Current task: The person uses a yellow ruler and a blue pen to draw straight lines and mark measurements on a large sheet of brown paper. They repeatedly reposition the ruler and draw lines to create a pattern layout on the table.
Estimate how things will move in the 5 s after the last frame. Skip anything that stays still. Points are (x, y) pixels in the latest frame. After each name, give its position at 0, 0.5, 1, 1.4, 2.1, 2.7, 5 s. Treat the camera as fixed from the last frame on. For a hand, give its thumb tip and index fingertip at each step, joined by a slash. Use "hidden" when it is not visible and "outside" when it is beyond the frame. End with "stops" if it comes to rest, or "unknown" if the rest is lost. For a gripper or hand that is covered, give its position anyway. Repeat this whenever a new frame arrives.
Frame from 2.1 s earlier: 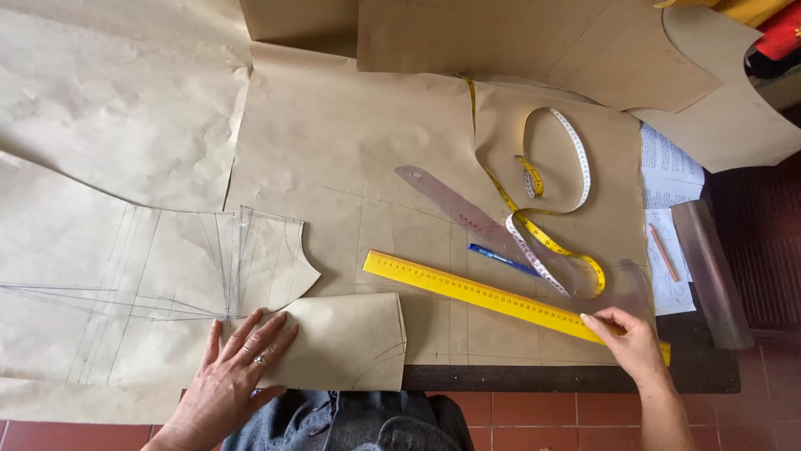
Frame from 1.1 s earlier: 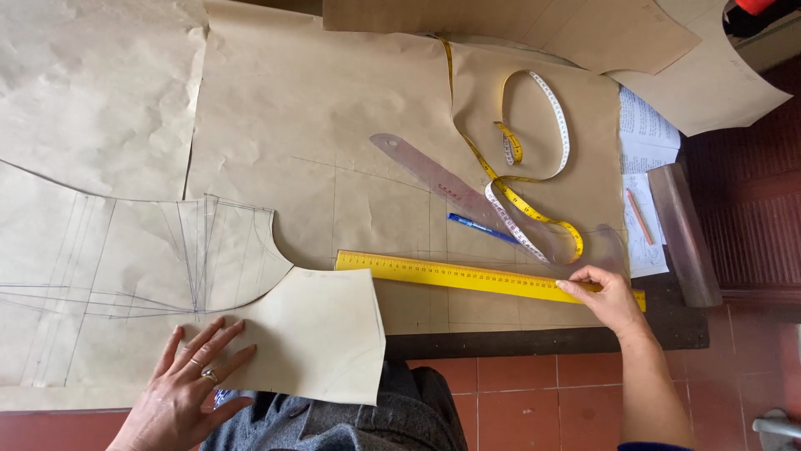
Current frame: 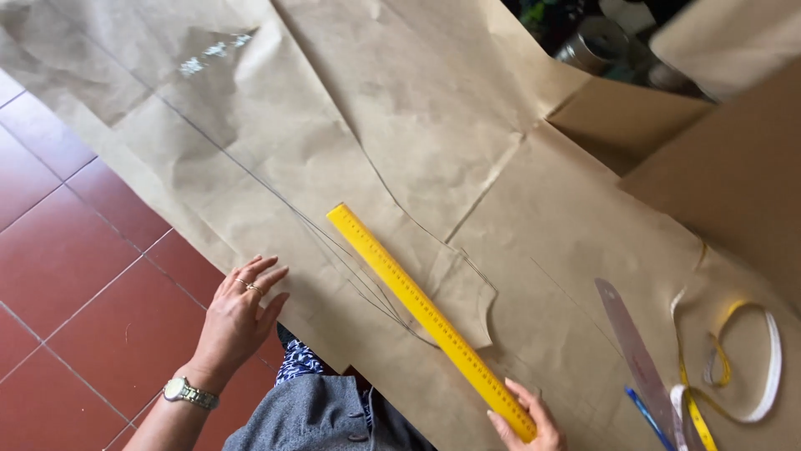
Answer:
yellow ruler: (429, 319) (385, 291) (376, 294) (402, 266) (398, 252) (399, 249) hidden
left hand: (285, 297)/(285, 269) (246, 236)/(242, 208) (266, 241)/(262, 205) (305, 222)/(306, 187) (312, 201)/(310, 175) (319, 204)/(315, 171) unknown
right hand: (491, 413)/(511, 385) (442, 380)/(455, 349) (431, 380)/(445, 348) (450, 353)/(466, 322) (452, 323)/(468, 304) (454, 318)/(466, 305) (631, 416)/(640, 414)

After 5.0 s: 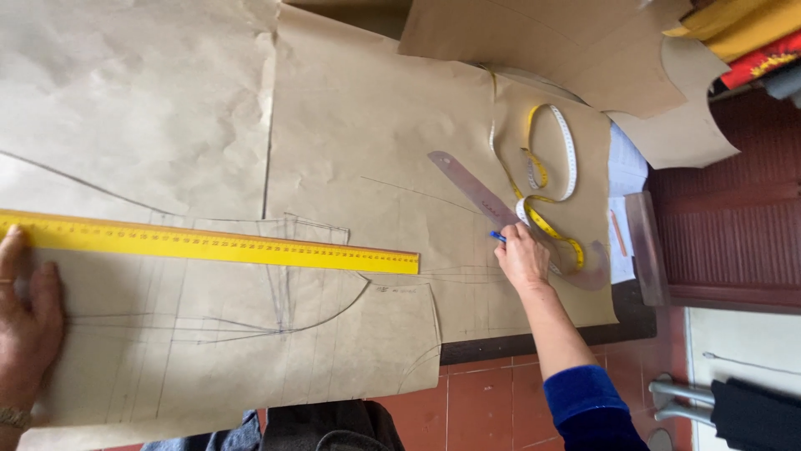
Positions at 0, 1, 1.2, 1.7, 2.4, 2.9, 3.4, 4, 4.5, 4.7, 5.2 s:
yellow ruler: hidden (182, 250) (191, 250) (188, 245) (192, 244) (191, 243) (192, 243) (192, 242) (179, 251) (140, 249) (125, 253)
blue pen: (506, 239) (180, 243) (135, 250) (144, 235) (158, 229) (157, 229) (161, 229) (161, 227) outside outside outside
right hand: (502, 245)/(507, 239) (290, 250)/(280, 239) (243, 275)/(237, 253) (241, 265)/(238, 247) (243, 264)/(243, 245) (244, 264)/(244, 244) (244, 266)/(245, 245) (245, 264)/(245, 245) (135, 160)/(123, 144) outside outside

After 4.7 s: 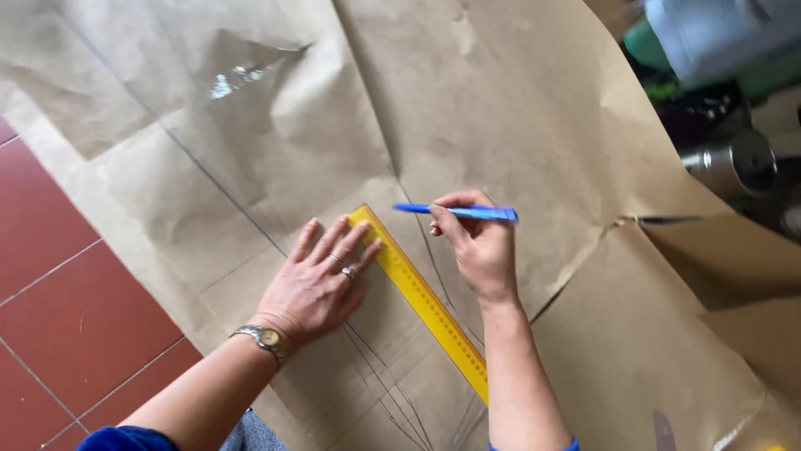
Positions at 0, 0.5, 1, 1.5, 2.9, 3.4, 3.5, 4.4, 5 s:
yellow ruler: (441, 326) (433, 323) (433, 330) (448, 341) (374, 425) (340, 447) (341, 446) stops
blue pen: (456, 212) (367, 165) (474, 250) (508, 386) outside outside stops
left hand: (365, 285)/(382, 245) (362, 282)/(376, 242) (359, 286)/(374, 246) (361, 285)/(375, 247) (234, 370)/(254, 352) (239, 354)/(243, 325) (239, 352)/(245, 325) (235, 351)/(243, 319) (234, 350)/(241, 319)
right hand: (433, 209)/(437, 202) (342, 168)/(357, 170) (454, 249)/(441, 245) (488, 411)/(491, 384) outside outside stops

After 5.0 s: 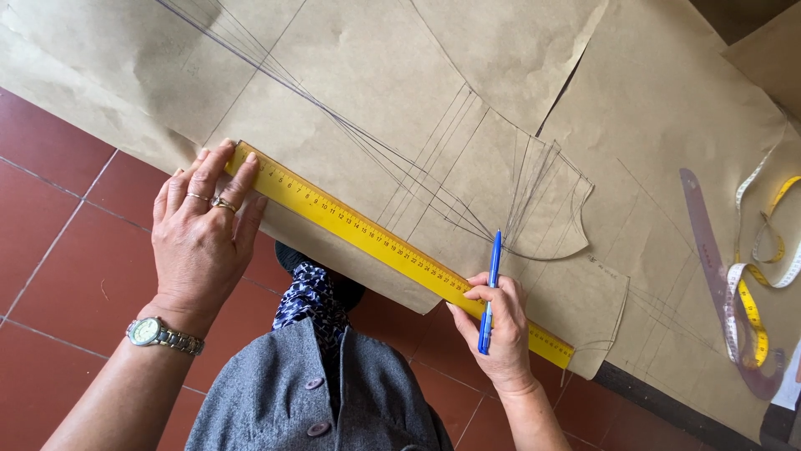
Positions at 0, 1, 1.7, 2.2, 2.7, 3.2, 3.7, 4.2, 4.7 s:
yellow ruler: (398, 253) (360, 252) (377, 247) (372, 251) (265, 131) (256, 132) stops
blue pen: (491, 291) (203, 64) outside outside outside outside stops
left hand: (260, 195)/(253, 161) (280, 201)/(256, 160) (297, 216)/(298, 187) (343, 213)/(335, 223) (259, 218)/(220, 218) (244, 191)/(215, 160) (234, 183)/(224, 154) (231, 181)/(222, 155) (229, 178)/(224, 154)
right hand: (451, 303)/(468, 296) (174, 79)/(197, 91) outside/(285, 7) outside outside outside outside stops

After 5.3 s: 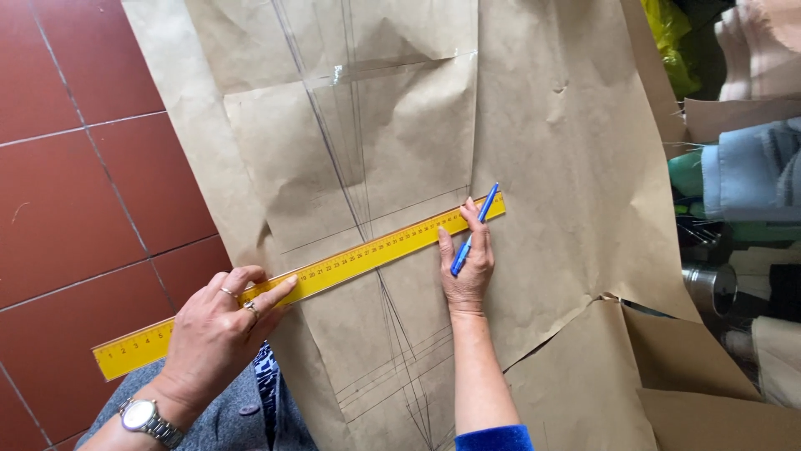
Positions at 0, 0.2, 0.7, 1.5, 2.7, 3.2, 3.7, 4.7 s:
blue pen: (474, 231) (472, 228) (471, 227) (471, 230) (471, 226) (470, 227) (470, 229) (337, 251)
left hand: (281, 305)/(295, 280) (282, 306)/(295, 279) (283, 305)/(296, 280) (284, 305)/(292, 288) (280, 300)/(295, 281) (281, 303)/(294, 280) (382, 299)/(379, 289) (388, 288)/(392, 269)
right hand: (443, 229)/(462, 211) (442, 228)/(459, 209) (441, 228)/(458, 210) (441, 228)/(455, 209) (441, 225)/(455, 207) (441, 227)/(456, 209) (441, 228)/(455, 211) (315, 263)/(306, 258)

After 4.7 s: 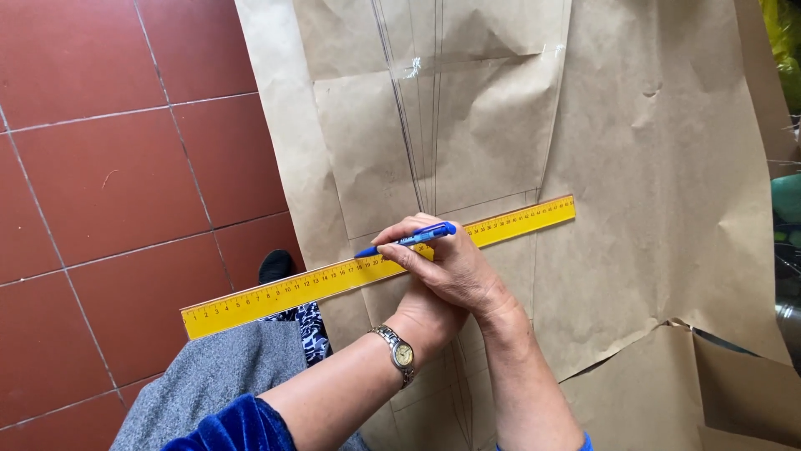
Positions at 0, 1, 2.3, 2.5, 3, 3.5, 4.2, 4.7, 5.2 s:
yellow ruler: (388, 264) (382, 262) (384, 264) (385, 263) (384, 262) (375, 266) (373, 274) (407, 425) (559, 444)
blue pen: (405, 241) (447, 221) (588, 181) (590, 183) (447, 199) (425, 258) outside outside outside
left hand: (442, 284)/(447, 265) (450, 290)/(455, 270) (450, 282)/(457, 259) (454, 282)/(458, 258) (454, 289)/(457, 268) (429, 296)/(441, 283) (242, 307)/(286, 266) (336, 347)/(382, 348) (355, 241)/(361, 203)
right hand: (384, 250)/(374, 244) (423, 225)/(421, 224) (558, 180)/(556, 195) (559, 181)/(558, 196) (426, 214)/(425, 210) (392, 254)/(378, 242) (555, 450)/(556, 429) outside outside

